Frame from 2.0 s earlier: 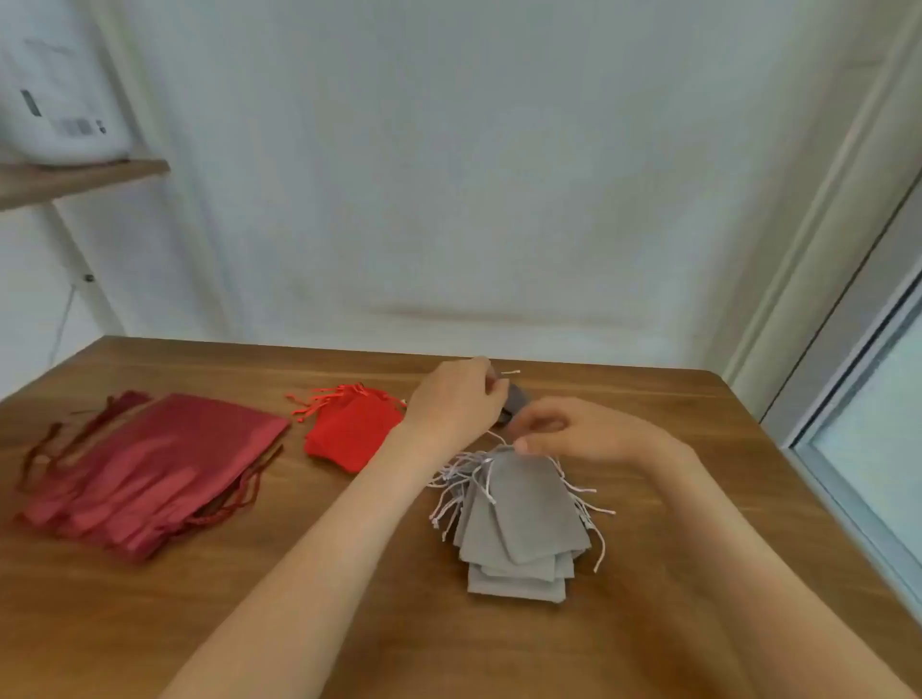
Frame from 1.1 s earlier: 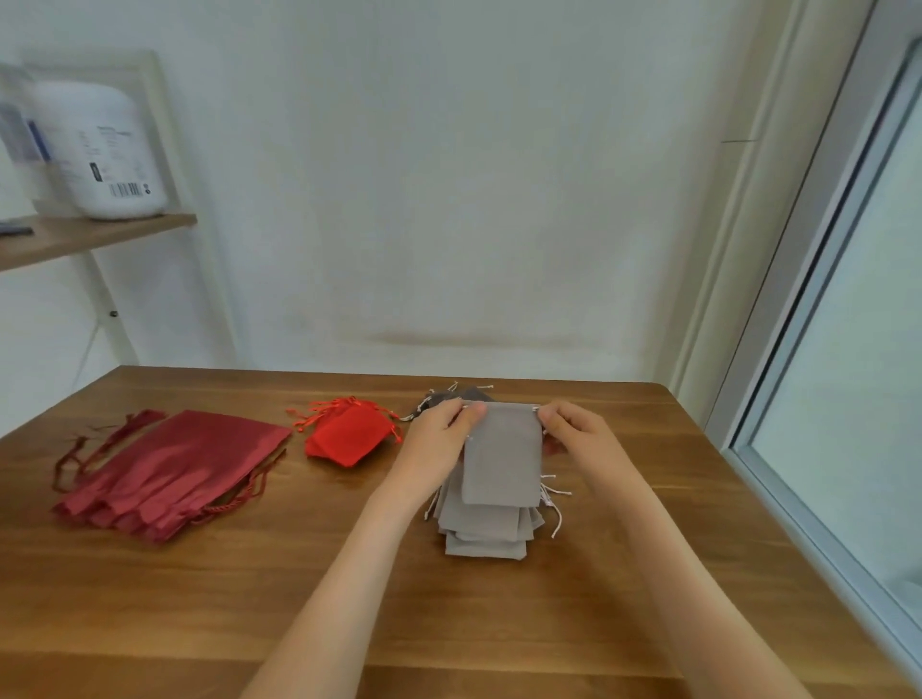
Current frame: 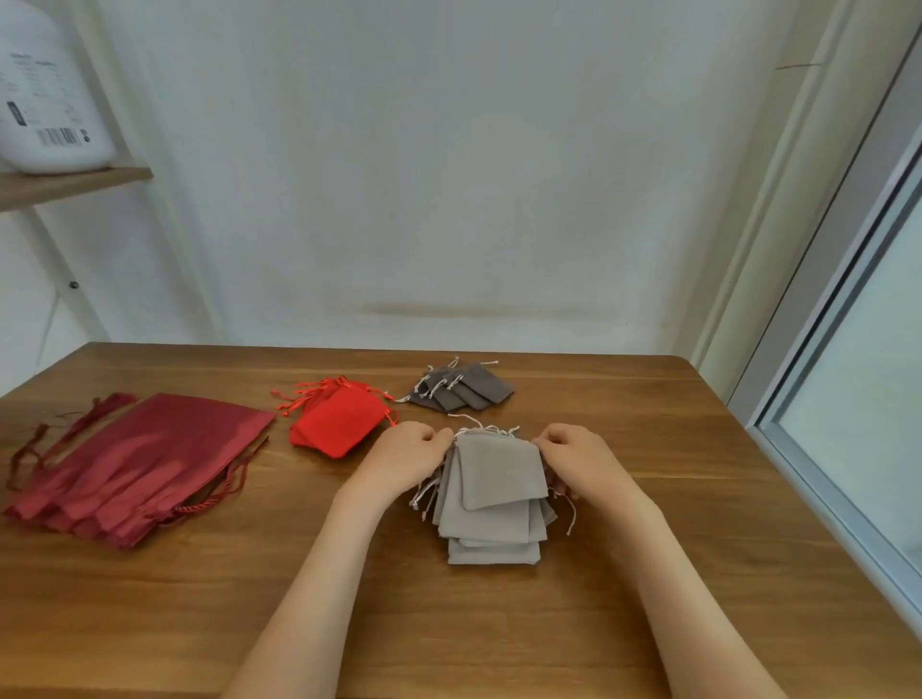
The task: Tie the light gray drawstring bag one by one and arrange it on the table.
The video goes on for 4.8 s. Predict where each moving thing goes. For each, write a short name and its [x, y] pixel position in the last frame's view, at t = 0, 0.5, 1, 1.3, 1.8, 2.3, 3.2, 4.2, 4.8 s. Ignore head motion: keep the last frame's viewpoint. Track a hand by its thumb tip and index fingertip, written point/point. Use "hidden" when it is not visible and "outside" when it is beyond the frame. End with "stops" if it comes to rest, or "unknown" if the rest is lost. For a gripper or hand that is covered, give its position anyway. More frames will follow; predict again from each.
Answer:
light gray drawstring bag: [500, 470] [495, 443] [516, 442] [519, 441] [515, 453] [527, 450] [511, 467] [531, 492] [545, 500]
left hand: [450, 424]/[435, 457] [430, 389]/[419, 418] [408, 391]/[392, 416] [395, 387]/[381, 414] [449, 401]/[455, 365] [474, 423]/[481, 439] [477, 405]/[498, 407] [511, 402]/[512, 438] [518, 428]/[531, 430]
right hand: [535, 435]/[530, 456] [559, 402]/[549, 421] [600, 389]/[610, 396] [615, 381]/[633, 401] [537, 434]/[531, 436] [583, 419]/[561, 407] [565, 404]/[558, 428] [519, 426]/[533, 403] [531, 435]/[526, 401]

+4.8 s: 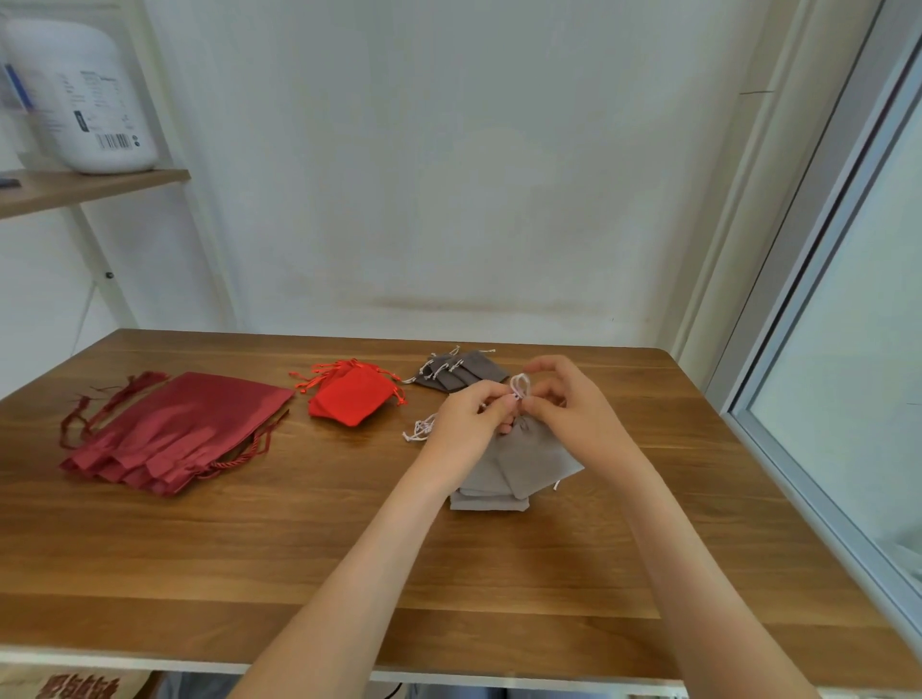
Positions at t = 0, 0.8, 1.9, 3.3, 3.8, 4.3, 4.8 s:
light gray drawstring bag: [533, 454] [517, 453] [499, 443] [496, 438] [507, 450] [503, 445] [518, 435]
left hand: [511, 394]/[522, 397] [511, 376]/[514, 390] [473, 335]/[488, 339] [501, 354]/[511, 375] [515, 372]/[506, 386] [506, 377]/[498, 398] [492, 375]/[492, 390]
right hand: [522, 399]/[519, 370] [520, 391]/[525, 390] [481, 419]/[501, 424] [513, 368]/[507, 392] [518, 366]/[513, 381] [521, 373]/[514, 373] [523, 386]/[520, 371]

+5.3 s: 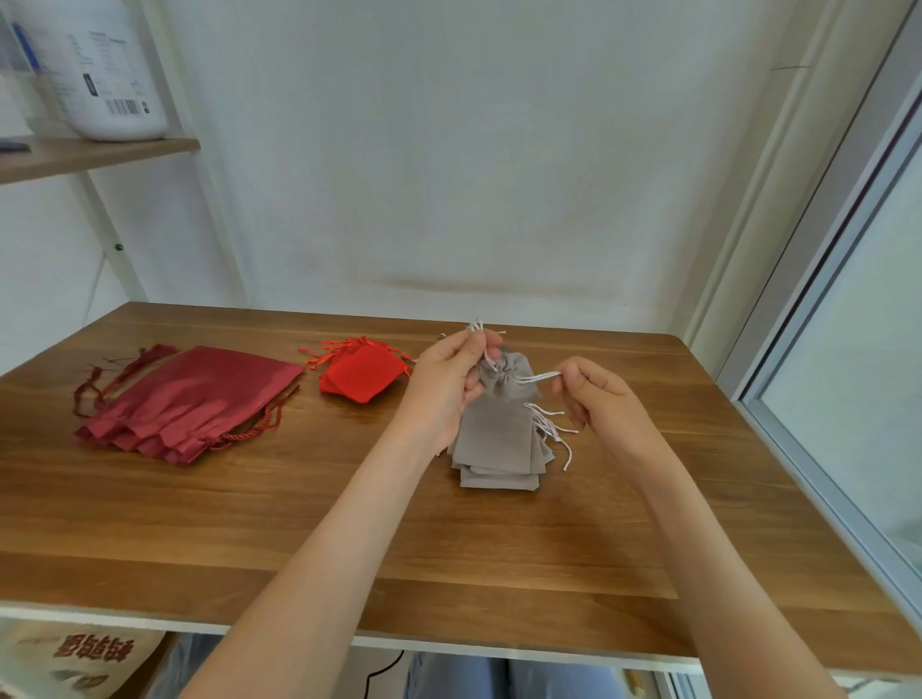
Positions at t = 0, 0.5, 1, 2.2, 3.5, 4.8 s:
light gray drawstring bag: [509, 379] [521, 419] [527, 422] [537, 419] [517, 433] [521, 385]
left hand: [483, 337]/[505, 345] [504, 355]/[517, 363] [525, 352]/[526, 380] [520, 373]/[526, 365] [521, 357]/[509, 318] [496, 373]/[498, 391]
right hand: [564, 364]/[552, 395] [520, 366]/[502, 370] [531, 371]/[508, 357] [531, 365]/[544, 354] [525, 364]/[511, 370] [555, 370]/[546, 373]

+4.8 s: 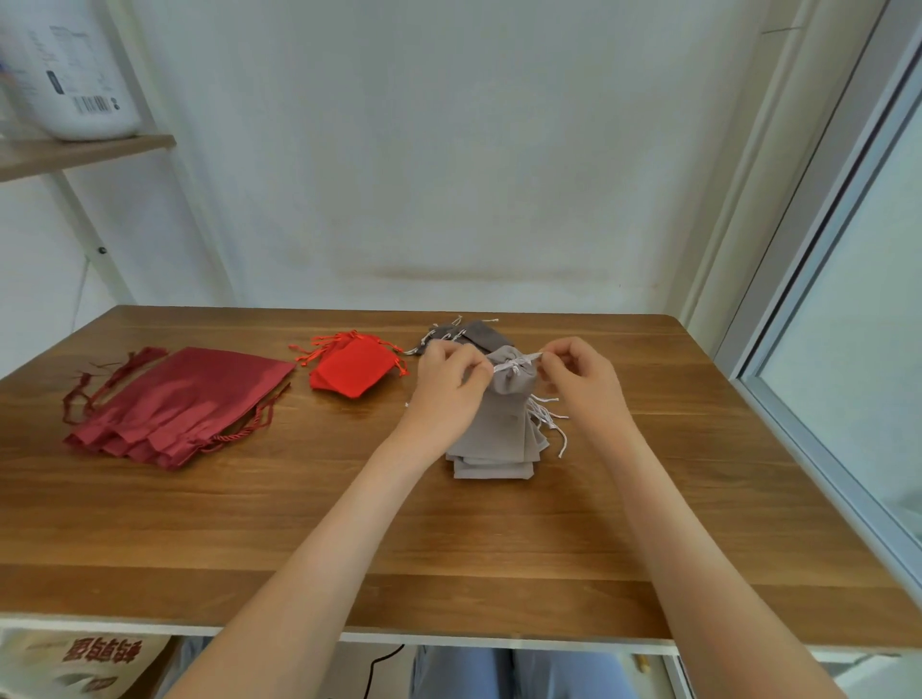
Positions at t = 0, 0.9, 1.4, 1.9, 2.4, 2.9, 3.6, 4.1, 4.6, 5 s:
light gray drawstring bag: [511, 373] [522, 400] [523, 405] [523, 417] [526, 423] [562, 397] [633, 424] stops
light gray drawstring bag: [491, 428] [491, 428] [491, 428] [491, 428] [491, 428] [491, 428] [512, 423] [480, 416] [484, 409] [496, 418]
left hand: [486, 363]/[488, 380] [508, 348]/[507, 364] [506, 355]/[503, 372] [517, 366]/[529, 360] [499, 371]/[497, 384] [532, 340]/[528, 347] [477, 373]/[492, 363] [469, 362]/[471, 361] [449, 341]/[445, 378] [431, 352]/[433, 389]
right hand: [546, 357]/[537, 360] [531, 353]/[523, 349] [547, 350]/[536, 355] [544, 372]/[514, 360] [553, 369]/[543, 374] [561, 367]/[578, 349] [623, 368]/[624, 347] [502, 380]/[486, 367] [524, 356]/[510, 352] [547, 362]/[532, 377]

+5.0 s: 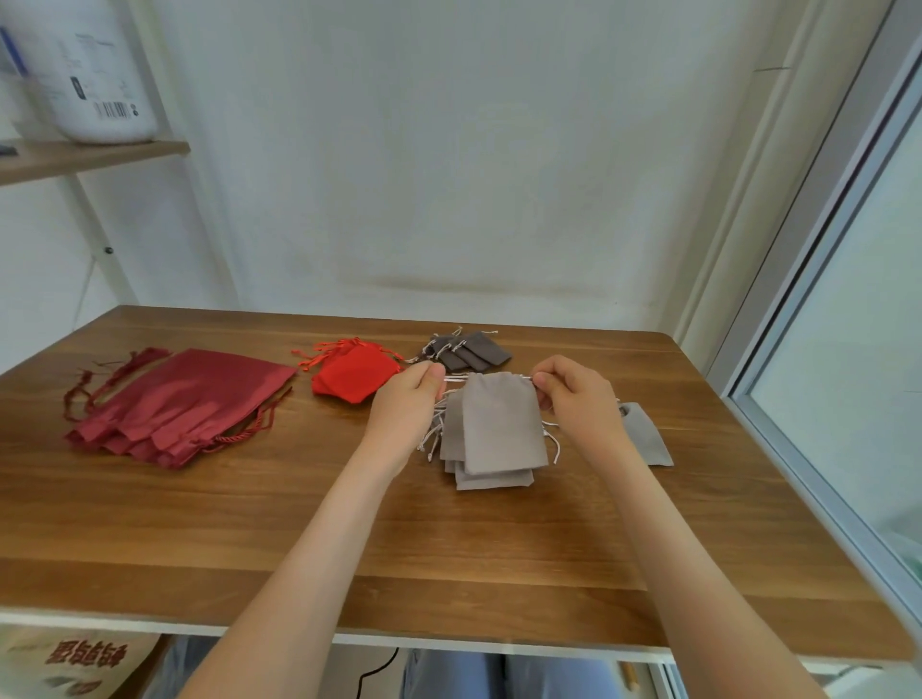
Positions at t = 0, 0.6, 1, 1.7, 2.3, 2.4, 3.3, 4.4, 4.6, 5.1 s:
light gray drawstring bag: [503, 424] [538, 433] [529, 441] [520, 440] [502, 398] [495, 413] [501, 434] [496, 421] [494, 425] [502, 433]
left hand: [435, 361]/[436, 397] [443, 374]/[444, 412] [500, 348]/[500, 372] [513, 381]/[510, 396] [449, 339]/[467, 347] [456, 348]/[474, 359] [488, 379]/[510, 379] [461, 367]/[480, 377] [452, 362]/[475, 373] [493, 370]/[511, 378]
right hand: [546, 374]/[531, 388] [579, 366]/[561, 362] [502, 384]/[495, 386] [513, 368]/[504, 369] [528, 380]/[519, 393] [522, 387]/[516, 401] [496, 385]/[490, 380] [512, 390]/[517, 400] [511, 375]/[508, 398] [489, 382]/[473, 384]

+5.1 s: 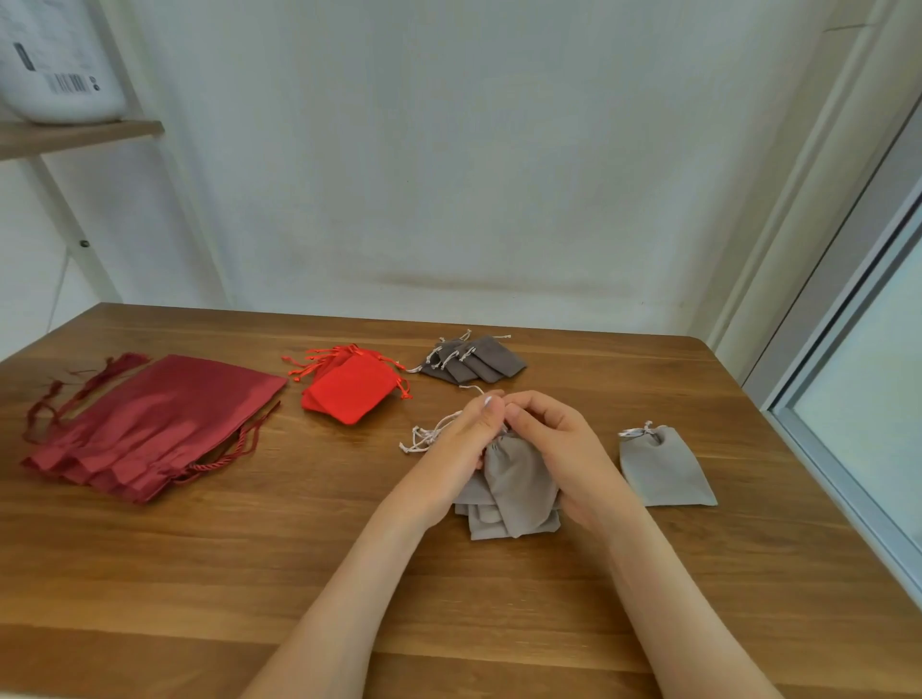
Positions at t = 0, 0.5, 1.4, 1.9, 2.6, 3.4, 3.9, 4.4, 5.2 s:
left hand: [508, 397]/[528, 403] [506, 407]/[531, 417] [494, 404]/[505, 425] [501, 421]/[519, 423] [489, 417]/[490, 424] [487, 405]/[491, 410] [491, 411]/[500, 408] [504, 411]/[505, 405] [497, 413]/[504, 402]
right hand: [502, 408]/[484, 411] [503, 419]/[489, 387] [504, 413]/[511, 394] [507, 416]/[497, 436] [502, 417]/[496, 425] [505, 408]/[490, 411] [509, 410]/[501, 396] [515, 405]/[513, 396] [506, 410]/[501, 415]

